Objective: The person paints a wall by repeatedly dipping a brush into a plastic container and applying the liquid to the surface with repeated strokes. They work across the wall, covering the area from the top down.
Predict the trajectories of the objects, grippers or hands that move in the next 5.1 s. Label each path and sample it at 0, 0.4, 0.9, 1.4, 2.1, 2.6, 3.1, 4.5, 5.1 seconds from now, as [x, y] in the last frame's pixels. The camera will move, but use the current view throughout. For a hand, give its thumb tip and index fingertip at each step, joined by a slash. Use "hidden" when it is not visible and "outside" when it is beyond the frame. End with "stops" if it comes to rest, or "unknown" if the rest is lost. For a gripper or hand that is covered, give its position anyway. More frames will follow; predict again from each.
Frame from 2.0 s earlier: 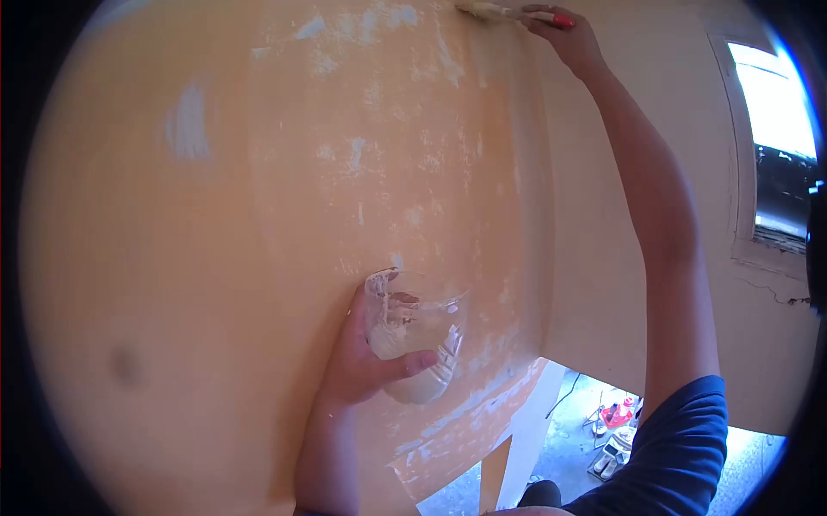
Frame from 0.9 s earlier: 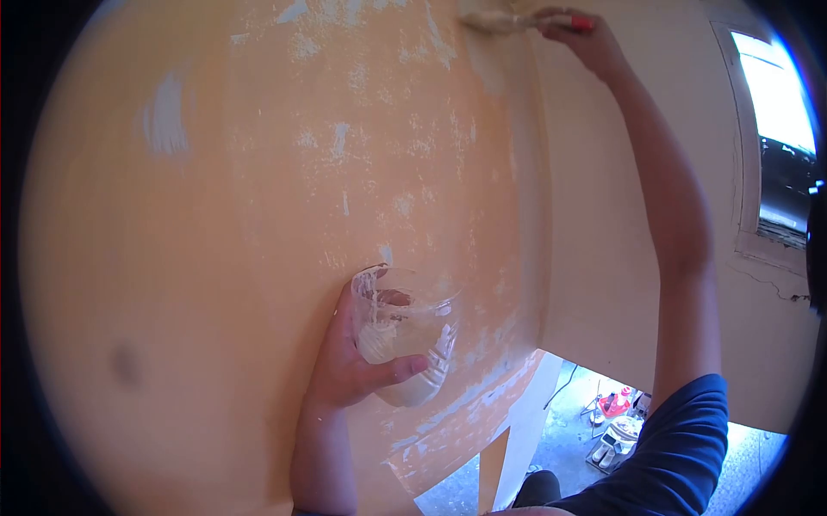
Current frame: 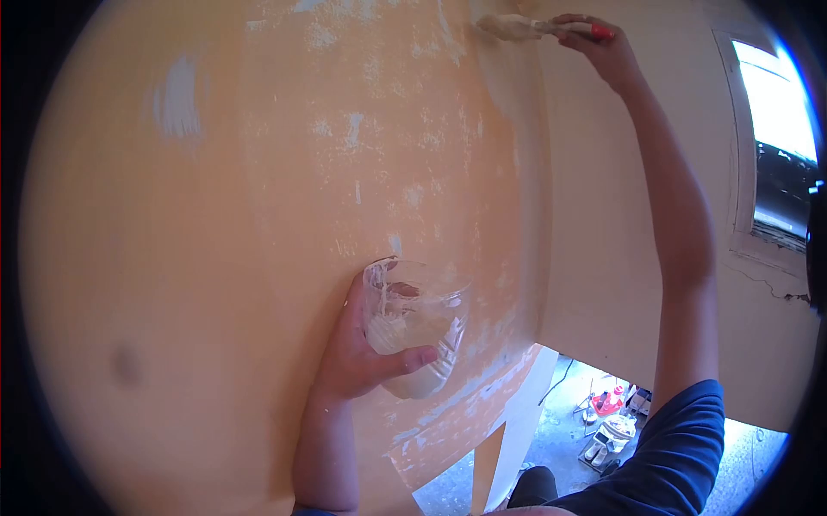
paintbrush with red-tipped handle: [543, 27] [563, 160] [551, 60] [564, 216] [557, 222] outside outside [536, 174] [555, 298]
right hand: [560, 37]/[554, 28] [585, 162]/[579, 149] [568, 67]/[564, 58] [586, 219]/[579, 207] [574, 233]/[568, 221] [541, 3]/outside outside [558, 175]/[552, 163] [567, 305]/[560, 291]

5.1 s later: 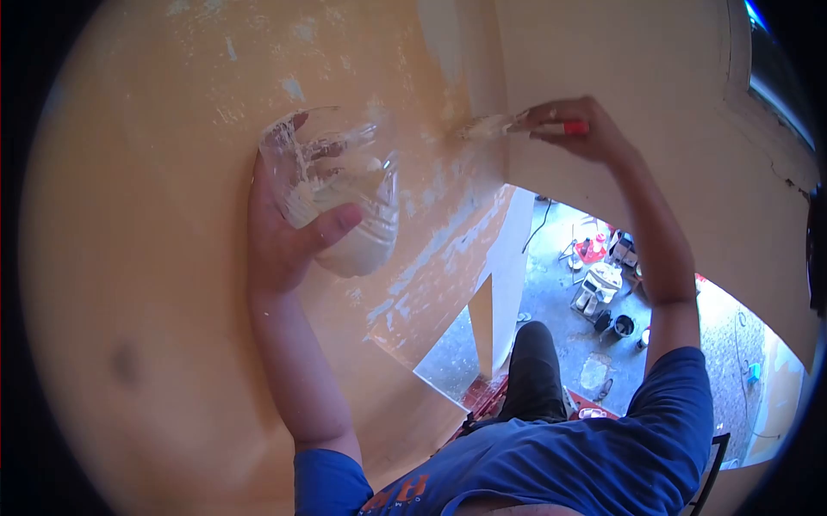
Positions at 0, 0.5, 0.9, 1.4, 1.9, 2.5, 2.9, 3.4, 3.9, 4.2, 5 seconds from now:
paintbrush with red-tipped handle: [519, 125] [525, 130] [530, 134] [501, 56] [515, 127] [507, 104] [483, 70] [517, 137] [512, 77] [507, 147] [489, 159]
clear plastic paint container: [335, 192] [336, 194] [337, 196] [338, 197] [339, 197] [338, 202] [337, 202] [343, 200] [344, 202] [345, 200] [343, 209]
right hand: [536, 133]/[525, 116] outside [549, 135]/[547, 127] [524, 55]/[523, 57] [532, 99]/[526, 109] [522, 93]/[521, 102] [507, 41]/[508, 52] [529, 122]/[528, 129] [521, 59]/[515, 66] [522, 136]/[521, 138] [492, 130]/[497, 144]

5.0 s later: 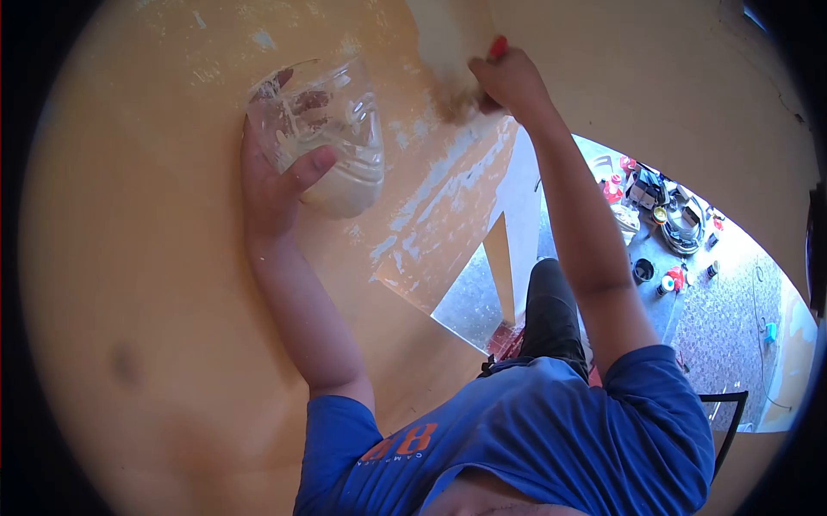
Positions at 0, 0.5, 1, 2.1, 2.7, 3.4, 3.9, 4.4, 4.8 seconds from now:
paintbrush with red-tipped handle: [476, 88] [455, 22] [513, 130] [479, 119] [510, 158] [503, 147] [502, 129] [506, 109] [518, 152]
clear plastic paint container: [320, 139] [319, 145] [325, 145] [328, 145] [332, 146] [330, 152] [331, 154] [336, 152] [337, 150]
left hand: [334, 150]/[289, 78] [334, 157]/[287, 81] [339, 158]/[294, 82] [337, 158]/[296, 85] [344, 159]/[300, 85] [340, 164]/[300, 91] [343, 169]/[299, 91] stops
right hand: [474, 59]/[483, 72] outside [517, 114]/[520, 119] [488, 102]/[489, 113] [516, 147]/[517, 150] [506, 131]/[506, 136] [516, 122]/[515, 122] [513, 95]/[513, 98] [528, 142]/[527, 146]

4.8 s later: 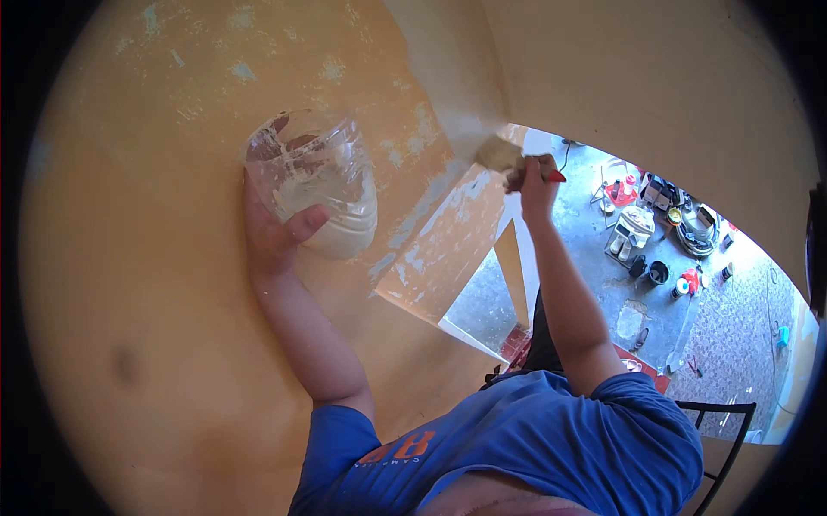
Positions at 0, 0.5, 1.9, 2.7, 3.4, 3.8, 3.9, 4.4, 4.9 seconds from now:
paintbrush with red-tipped handle: [519, 164] [514, 58] [507, 142] [483, 84] [463, 46] outside [464, 35] hidden outside
clear plastic paint container: [317, 184] [316, 185] [316, 188] [276, 294] [275, 303] [276, 307] [275, 304] [195, 205] [180, 240]
left hand: [323, 207]/[284, 122] [325, 208]/[282, 123] [328, 213]/[284, 126] [292, 331]/[237, 241] [288, 348]/[244, 248] [288, 352]/[248, 251] [286, 349]/[246, 248] [196, 230]/[156, 161] [170, 277]/[145, 191]
right hand: [530, 153]/[530, 157] [525, 47]/[520, 50] [519, 130]/[516, 135] [494, 60]/[491, 67] [470, 19]/[472, 28] outside [467, 0]/[470, 11] unknown

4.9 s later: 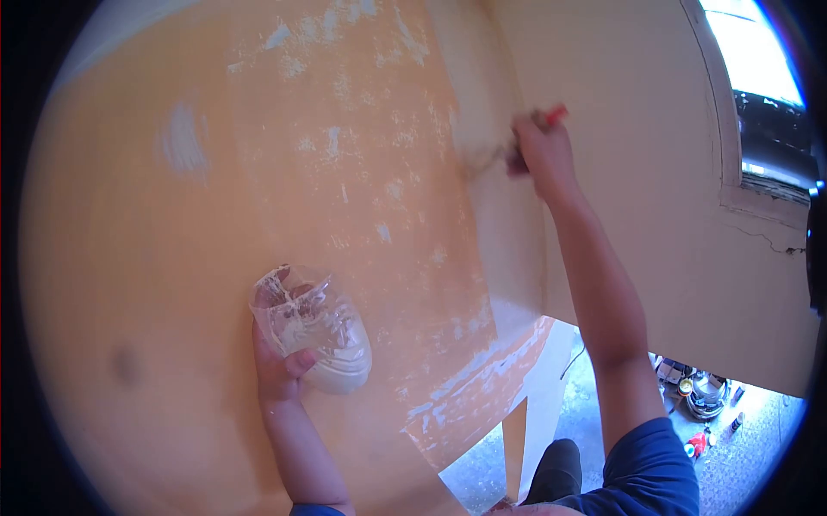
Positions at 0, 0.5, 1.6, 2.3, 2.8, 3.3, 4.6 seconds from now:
paintbrush with red-tipped handle: [514, 142] [514, 187] [468, 10] outside outside outside [473, 60]
clear plastic paint container: [314, 330] [311, 336] [306, 347] [306, 348] [310, 348] [310, 349] [316, 352]
left hand: [314, 354]/[281, 272] [307, 366]/[282, 280] [311, 383]/[285, 288] [309, 384]/[283, 288] [316, 386]/[291, 290] stops
right hand: [515, 120]/[516, 132] [522, 166]/[524, 176] outside/[472, 11] outside outside outside [490, 73]/[478, 58]

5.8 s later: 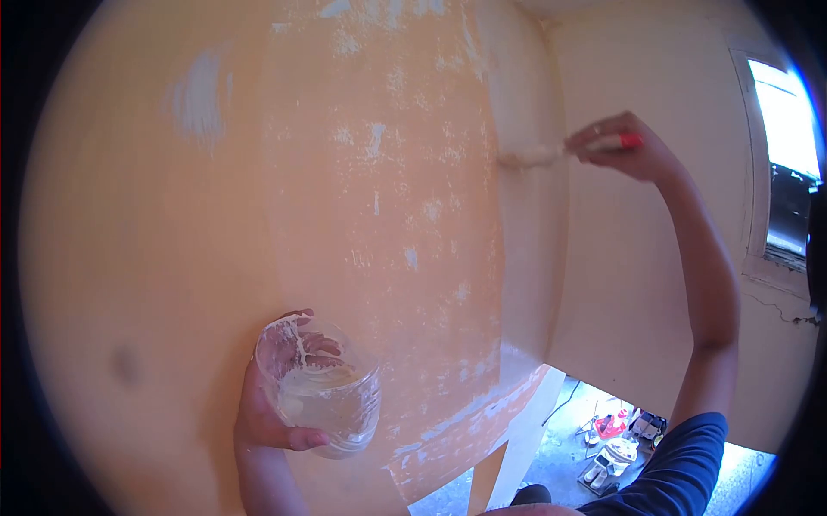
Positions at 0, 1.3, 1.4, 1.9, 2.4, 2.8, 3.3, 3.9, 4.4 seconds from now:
paintbrush with red-tipped handle: [566, 151] [532, 26] outside [534, 11] [528, 4] [544, 84] [537, 79] [560, 138] [558, 233]
right hand: [582, 149]/[570, 138] [542, 32]/[531, 23] [536, 1]/outside [543, 17]/[535, 7] [539, 10]/outside [557, 86]/[546, 70] [548, 93]/[542, 80] [572, 142]/[560, 131] [568, 245]/[564, 235]

